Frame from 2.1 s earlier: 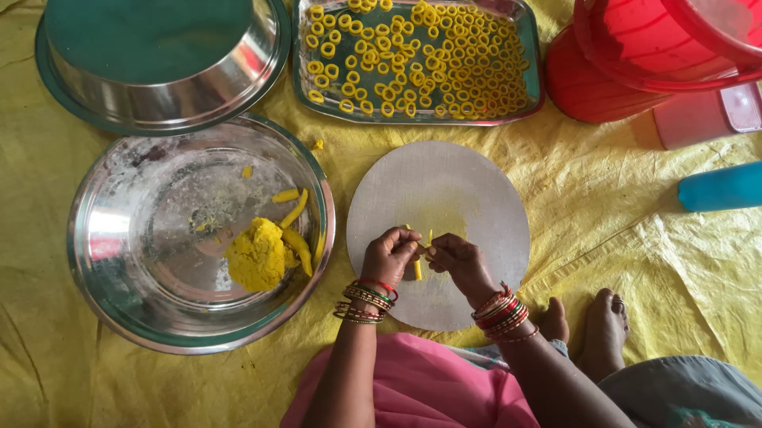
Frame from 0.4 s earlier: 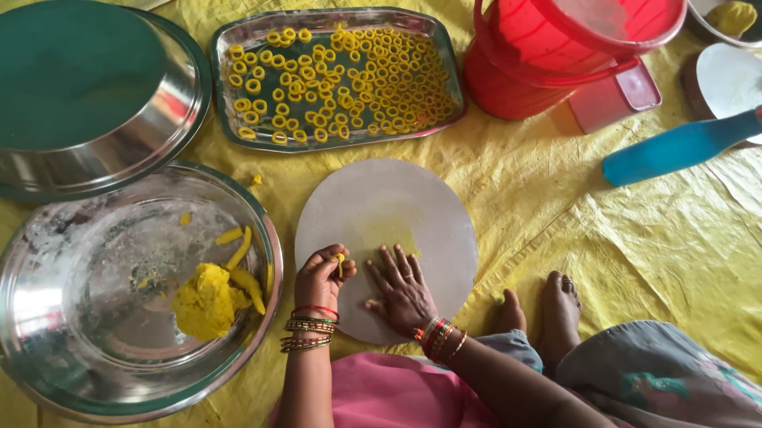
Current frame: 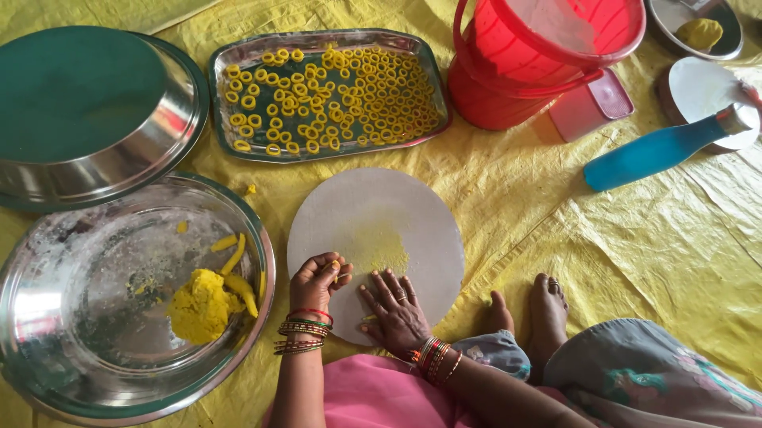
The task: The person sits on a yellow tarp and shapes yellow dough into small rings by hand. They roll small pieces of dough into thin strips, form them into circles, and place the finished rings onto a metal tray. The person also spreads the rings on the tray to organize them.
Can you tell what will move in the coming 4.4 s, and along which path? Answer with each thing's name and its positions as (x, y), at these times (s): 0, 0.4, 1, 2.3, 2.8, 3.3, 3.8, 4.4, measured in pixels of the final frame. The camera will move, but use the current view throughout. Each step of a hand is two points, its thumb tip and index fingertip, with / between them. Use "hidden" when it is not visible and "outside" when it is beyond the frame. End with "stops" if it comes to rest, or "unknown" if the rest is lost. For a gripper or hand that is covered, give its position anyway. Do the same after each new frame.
yellow dough strip: hidden (370, 317) (372, 316) (378, 274) (370, 274) (377, 267) (372, 270) hidden
small yellow dough scrap: (336, 271) (334, 270) (331, 259) (302, 274) (305, 274) stops
left hand: (335, 265)/(336, 257) (332, 260)/(334, 255) (340, 262)/(340, 256) (284, 257)/(299, 261) (290, 254)/(305, 256) stops
right hand: (360, 328)/(361, 284) (360, 325)/(363, 283) (362, 326)/(364, 283) (365, 236)/(378, 199) (357, 238)/(371, 198) (372, 236)/(386, 201) (364, 241)/(373, 201) (333, 258)/(337, 216)

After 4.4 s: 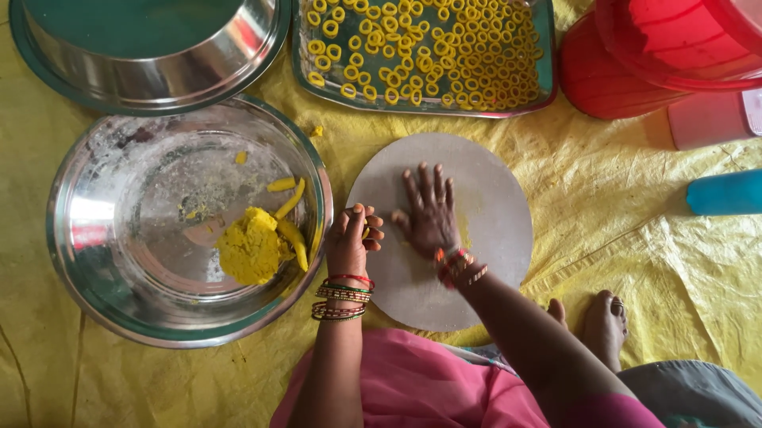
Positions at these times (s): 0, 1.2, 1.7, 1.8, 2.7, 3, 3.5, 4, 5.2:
yellow dough strip: hidden (422, 238) (434, 231) (437, 232) (416, 258) (433, 231) (442, 240) (408, 239) (437, 257)
small yellow dough scrap: (366, 232) (371, 233) (373, 235) (374, 233) (381, 239) (381, 239) (380, 240) hidden hidden
left hand: (357, 206)/(371, 213) (366, 208)/(377, 216) (369, 208)/(378, 217) (369, 210)/(379, 216) (377, 214)/(386, 222) stops
right hand: (389, 219)/(404, 175) (414, 204)/(431, 163) (433, 174)/(458, 138) (436, 183)/(461, 147) (421, 243)/(442, 199) (421, 181)/(445, 141) (400, 202)/(418, 157) (389, 208)/(401, 163) (412, 232)/(431, 190)

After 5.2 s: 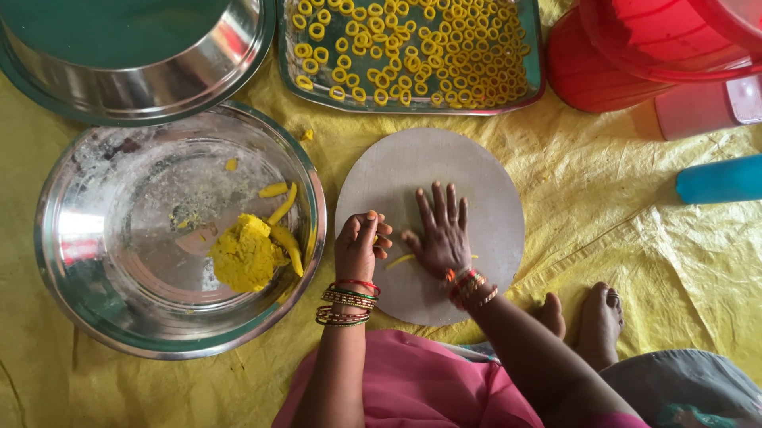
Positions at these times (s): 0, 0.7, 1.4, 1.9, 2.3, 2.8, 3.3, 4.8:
yellow dough strip: (429, 256) (425, 227) (410, 235) (426, 236) (459, 254) (442, 258) (434, 263) (431, 288)
left hand: (371, 213)/(380, 219) (371, 213)/(381, 221) (370, 212)/(380, 219) (370, 214)/(380, 220) (370, 216)/(379, 222) (350, 212)/(364, 215) (343, 213)/(353, 216) (415, 293)/(411, 284)
right hand: (404, 232)/(421, 189) (426, 184)/(448, 147) (401, 209)/(415, 165) (389, 209)/(404, 166) (386, 236)/(395, 191) (355, 268)/(360, 217) (354, 287)/(351, 240) (458, 295)/(459, 292)

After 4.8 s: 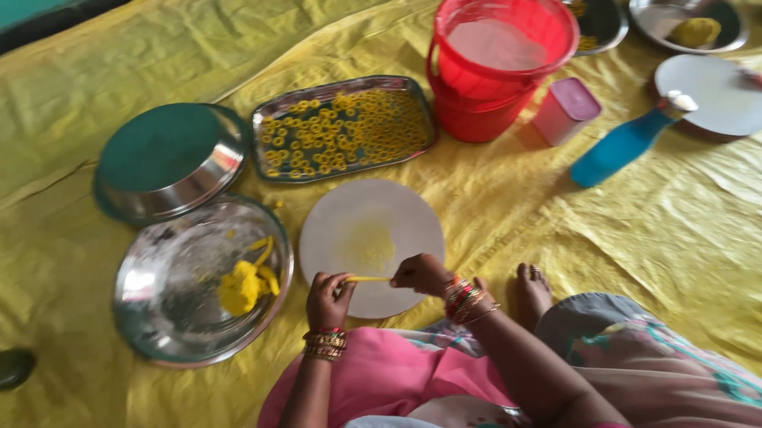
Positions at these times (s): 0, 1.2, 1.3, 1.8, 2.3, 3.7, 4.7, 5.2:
yellow dough strip: (369, 279) (370, 295) (362, 309) (346, 316) (332, 329) (332, 329) (372, 309) (402, 312)
small yellow dough ring: hidden hidden (393, 262) (392, 236) (427, 252) (414, 239) (427, 270) (426, 282)
left hand: (354, 282)/(349, 276) (372, 284)/(380, 283) (360, 288)/(368, 285) (341, 295)/(350, 296) (327, 311)/(336, 309) (327, 309)/(335, 307) (368, 282)/(376, 268) (419, 290)/(417, 283)
right hand: (393, 283)/(399, 283) (394, 274)/(394, 271) (396, 266)/(395, 269) (398, 239)/(397, 245) (428, 257)/(430, 261) (427, 225)/(418, 239) (438, 272)/(425, 272) (437, 284)/(432, 282)

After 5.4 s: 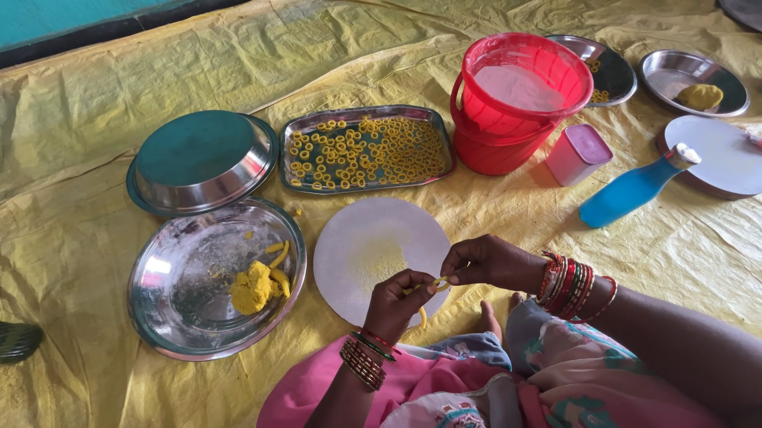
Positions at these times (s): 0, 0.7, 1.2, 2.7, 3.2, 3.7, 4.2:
yellow dough strip: (421, 313) (423, 312) (419, 316) (409, 304) (407, 305) (410, 308) (414, 328)
small yellow dough ring: (442, 282) (439, 282) (433, 288) (439, 293) (438, 293) (439, 297) (427, 300)
left hand: (432, 289)/(433, 284) (431, 287)/(436, 287) (428, 290)/(432, 291) (435, 303)/(434, 300) (436, 305)/(433, 301) (437, 309)/(438, 303) (419, 300)/(427, 300)
right hand: (451, 281)/(447, 279) (447, 285)/(437, 276) (436, 295)/(436, 283) (445, 290)/(441, 295) (442, 285)/(434, 290) (442, 302)/(445, 293) (448, 283)/(443, 271)

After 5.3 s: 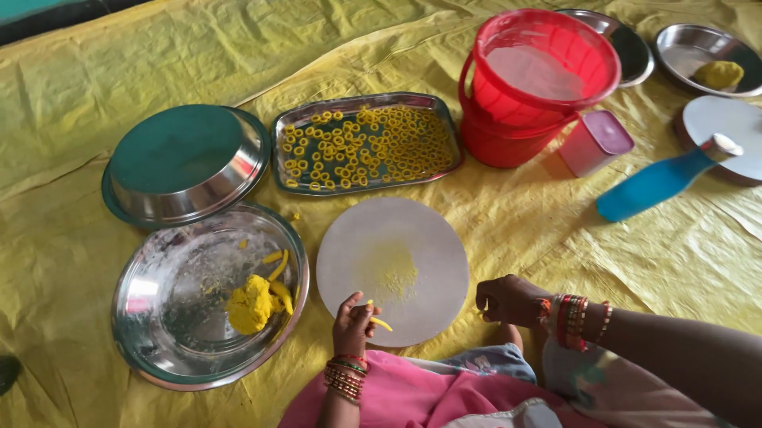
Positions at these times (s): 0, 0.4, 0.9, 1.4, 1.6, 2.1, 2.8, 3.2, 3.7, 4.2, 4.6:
yellow dough strip: (376, 319) (380, 309) (389, 307) (380, 292) (383, 293) (377, 301) (391, 302) (381, 305) (371, 302) (380, 296) (369, 301)
left hand: (369, 306)/(362, 296) (373, 296)/(374, 294) (387, 295)/(387, 298) (382, 309)/(371, 301) (375, 309)/(367, 304) (372, 307)/(367, 307) (371, 307)/(367, 308) (372, 311)/(365, 306) (368, 306)/(365, 304) stops
right hand: (486, 317)/(485, 305) (421, 193)/(418, 178) (395, 290)/(390, 289) (429, 267)/(427, 264) (413, 252)/(415, 240) (371, 286)/(379, 249) (404, 273)/(413, 244) (392, 285)/(396, 260) (376, 320)/(380, 283) (378, 250)/(387, 221) (364, 273)/(372, 241)

